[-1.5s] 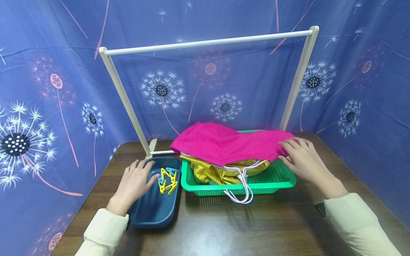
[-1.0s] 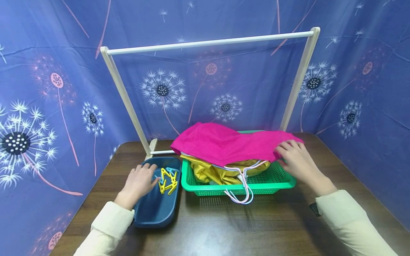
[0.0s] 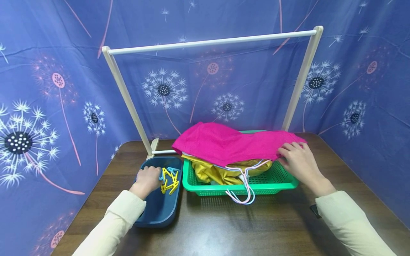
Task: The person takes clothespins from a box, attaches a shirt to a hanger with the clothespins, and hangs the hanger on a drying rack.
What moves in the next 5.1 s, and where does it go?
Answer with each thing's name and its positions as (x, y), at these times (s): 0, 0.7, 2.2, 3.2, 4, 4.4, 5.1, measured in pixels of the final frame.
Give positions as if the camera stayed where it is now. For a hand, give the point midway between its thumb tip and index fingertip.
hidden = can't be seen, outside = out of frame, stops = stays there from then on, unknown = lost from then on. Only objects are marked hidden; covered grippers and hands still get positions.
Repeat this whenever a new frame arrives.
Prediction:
pink T-shirt: (233, 144) (233, 143) (233, 138) (231, 135) stops
pink wire hanger: (244, 172) (245, 170) (247, 151) (249, 139) (249, 134) (249, 132) (249, 131)
yellow clothespin: (164, 187) hidden hidden hidden (163, 154) (167, 142) (182, 133)
left hand: (163, 180) (172, 180) (168, 179) (168, 175) (168, 156) (171, 142) (182, 134)
right hand: (284, 157) (285, 155) (288, 144) (287, 137) (287, 134) stops

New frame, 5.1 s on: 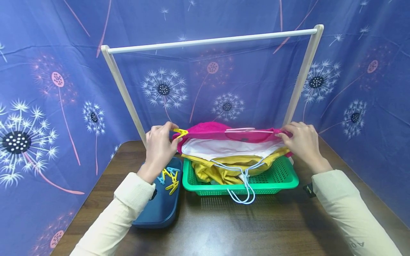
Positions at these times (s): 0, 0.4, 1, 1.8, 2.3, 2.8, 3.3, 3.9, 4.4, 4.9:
yellow clothespin: (181, 132) (187, 133) (193, 132) stops
left hand: (182, 134) (186, 133) (194, 132) (197, 130) (196, 129) (197, 130) (197, 129) (197, 128) (195, 129) (183, 139)
right hand: (287, 132) (286, 131) (286, 130) (285, 130) (284, 130) (284, 130) (284, 130) (295, 131) stops

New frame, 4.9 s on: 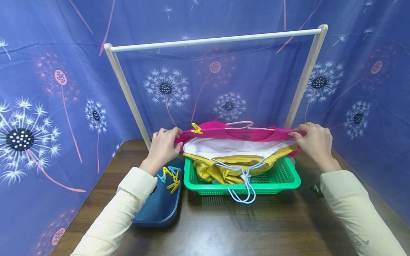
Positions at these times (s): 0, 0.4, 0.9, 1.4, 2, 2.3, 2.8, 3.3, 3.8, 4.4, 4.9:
yellow clothespin: (174, 186) (174, 186) (174, 186) (175, 184) (176, 184) (175, 186) (174, 185) (171, 175) (173, 162) (186, 149) (202, 149)
left hand: (185, 139) (177, 156) (175, 177) (175, 189) (174, 190) (171, 189) (171, 186) (171, 181) (175, 164) (189, 152) (207, 150)

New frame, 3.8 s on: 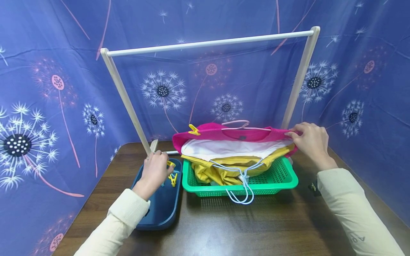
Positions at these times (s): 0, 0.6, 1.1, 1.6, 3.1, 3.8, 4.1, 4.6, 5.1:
yellow clothespin: (171, 164) (184, 151) (200, 150) (218, 151) (269, 136) (274, 123) (276, 122) (279, 125) hidden
left hand: (173, 166) (187, 153) (205, 152) (224, 154) (277, 137) (282, 122) stops

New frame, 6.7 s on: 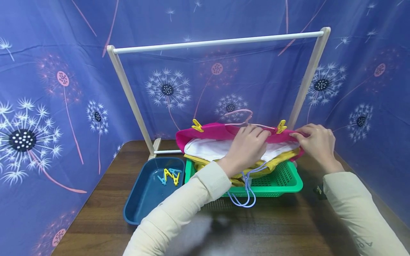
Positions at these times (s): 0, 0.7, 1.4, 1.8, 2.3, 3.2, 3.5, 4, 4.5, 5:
pink T-shirt: (233, 132) (238, 133) (238, 133) (238, 133) (239, 132) (239, 123) (240, 118) (243, 114) (247, 111) (250, 108)
pink wire hanger: (246, 122) (246, 121) (246, 121) (247, 121) (247, 121) (248, 100) (251, 90) (255, 77) (259, 65) (260, 60)
yellow clothespin: (197, 126) (197, 126) (197, 126) (197, 126) (197, 126) (198, 110) (199, 102) (201, 91) (204, 81) (207, 77)
yellow clothespin: (281, 127) (281, 127) (281, 127) (281, 127) (281, 126) (285, 110) (287, 103) (293, 92) (298, 82) (298, 79)
left hand: (271, 139) (234, 140) (190, 137) (183, 131) (183, 132) (182, 119) (182, 112) (183, 102) (185, 93) (186, 89)
right hand: (301, 132) (300, 132) (301, 132) (301, 132) (301, 132) (304, 119) (307, 113) (314, 102) (319, 93) (320, 90)

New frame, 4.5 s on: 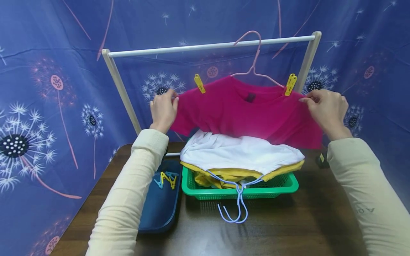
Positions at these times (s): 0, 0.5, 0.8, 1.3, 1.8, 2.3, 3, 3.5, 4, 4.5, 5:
pink T-shirt: (243, 113) (245, 110) (246, 110) (246, 110) (247, 113) (247, 115) (250, 118) stops
yellow clothespin: (200, 84) (202, 79) (203, 78) (204, 77) (205, 81) (207, 83) (211, 82) stops
left hand: (180, 96) (182, 91) (183, 89) (184, 90) (186, 94) (190, 102) (181, 116) (171, 131) (161, 150) (162, 170) (163, 181)
right hand: (312, 95) (313, 92) (313, 90) (315, 89) (314, 93) (311, 97) (315, 102) (310, 111) (291, 144) (285, 167) (288, 175)

